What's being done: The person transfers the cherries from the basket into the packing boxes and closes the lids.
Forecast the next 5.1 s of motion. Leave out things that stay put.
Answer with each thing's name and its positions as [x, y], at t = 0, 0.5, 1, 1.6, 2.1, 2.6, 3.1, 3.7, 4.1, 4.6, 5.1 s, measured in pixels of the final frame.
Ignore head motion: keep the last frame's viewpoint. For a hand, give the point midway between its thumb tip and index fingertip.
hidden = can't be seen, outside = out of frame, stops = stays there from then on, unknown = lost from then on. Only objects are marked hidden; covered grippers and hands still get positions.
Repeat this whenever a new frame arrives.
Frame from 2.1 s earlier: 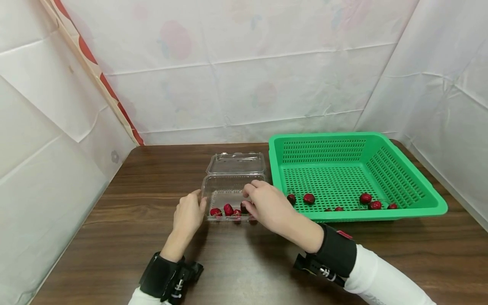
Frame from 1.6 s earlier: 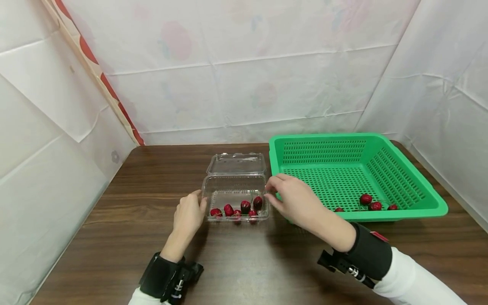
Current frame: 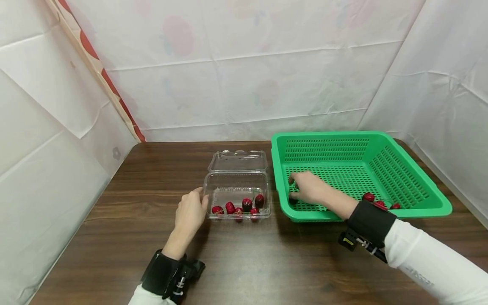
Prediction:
pair of dark red cherries: [294, 199] [294, 199] [291, 198] [292, 198] [291, 197] [292, 191] [292, 183] [278, 178] [262, 179] [242, 186] [236, 192]
right hand: [284, 190] [284, 197] [284, 201] [287, 202] [284, 201] [283, 197] [281, 189] [268, 182] [251, 183] [232, 191] [229, 196]

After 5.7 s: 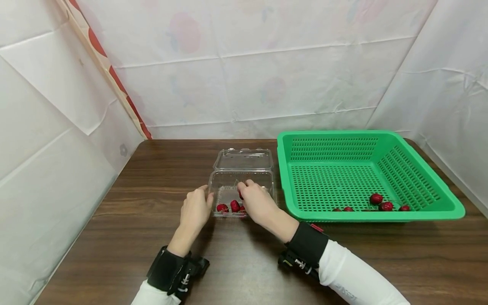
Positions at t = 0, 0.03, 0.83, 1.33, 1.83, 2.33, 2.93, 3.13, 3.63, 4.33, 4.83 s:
right hand: [236, 197] [236, 197] [235, 199] [234, 203] [245, 204] [275, 198] [308, 196] [316, 197] [324, 200] [329, 210] [330, 212]

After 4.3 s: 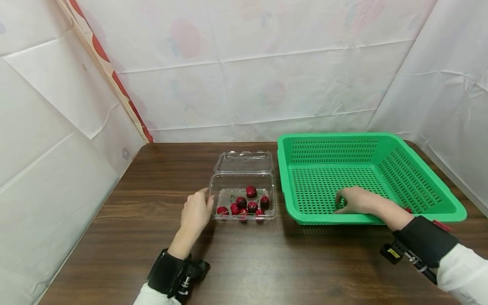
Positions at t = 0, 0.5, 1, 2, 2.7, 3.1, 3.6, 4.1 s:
pair of dark red cherries: hidden hidden hidden [336, 192] [337, 177] [328, 172] [308, 173] [282, 176]
right hand: [330, 212] [331, 214] [333, 217] [329, 194] [331, 178] [323, 175] [301, 175] [273, 180]

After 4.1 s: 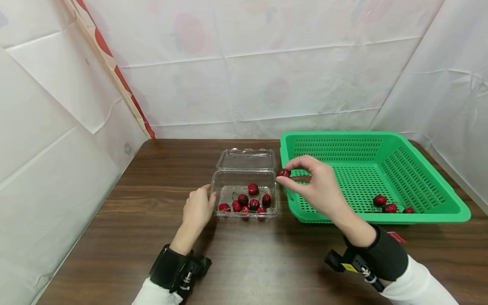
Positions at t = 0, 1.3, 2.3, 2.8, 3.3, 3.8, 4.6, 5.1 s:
pair of dark red cherries: [284, 175] [235, 190] [232, 197] [232, 196] [229, 196] [226, 194] stops
right hand: [276, 178] [225, 192] [221, 200] [220, 197] [221, 196] [224, 200] [241, 208] [265, 210]

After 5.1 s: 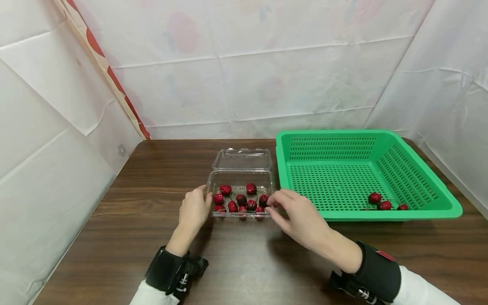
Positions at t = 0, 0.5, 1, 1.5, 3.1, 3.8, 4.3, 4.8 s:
pair of red cherries with linked stems: [379, 202] [379, 202] [379, 202] [379, 202] [379, 202] [378, 199] [377, 197] [374, 191]
right hand: [262, 210] [287, 211] [313, 208] [335, 198] [366, 197] unknown

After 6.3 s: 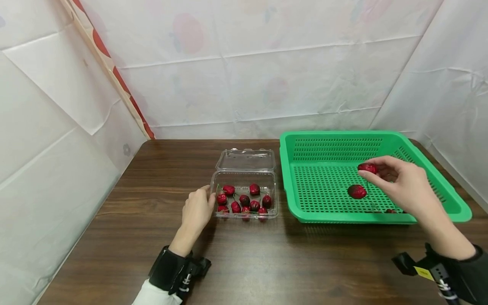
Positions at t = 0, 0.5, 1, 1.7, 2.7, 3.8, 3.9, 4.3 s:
pair of red cherries with linked stems: [364, 178] [342, 185] [318, 196] [273, 201] [249, 184] [250, 186] stops
right hand: [358, 172] [335, 177] [310, 188] [261, 192] [239, 183] [243, 186] [243, 188] [245, 192]

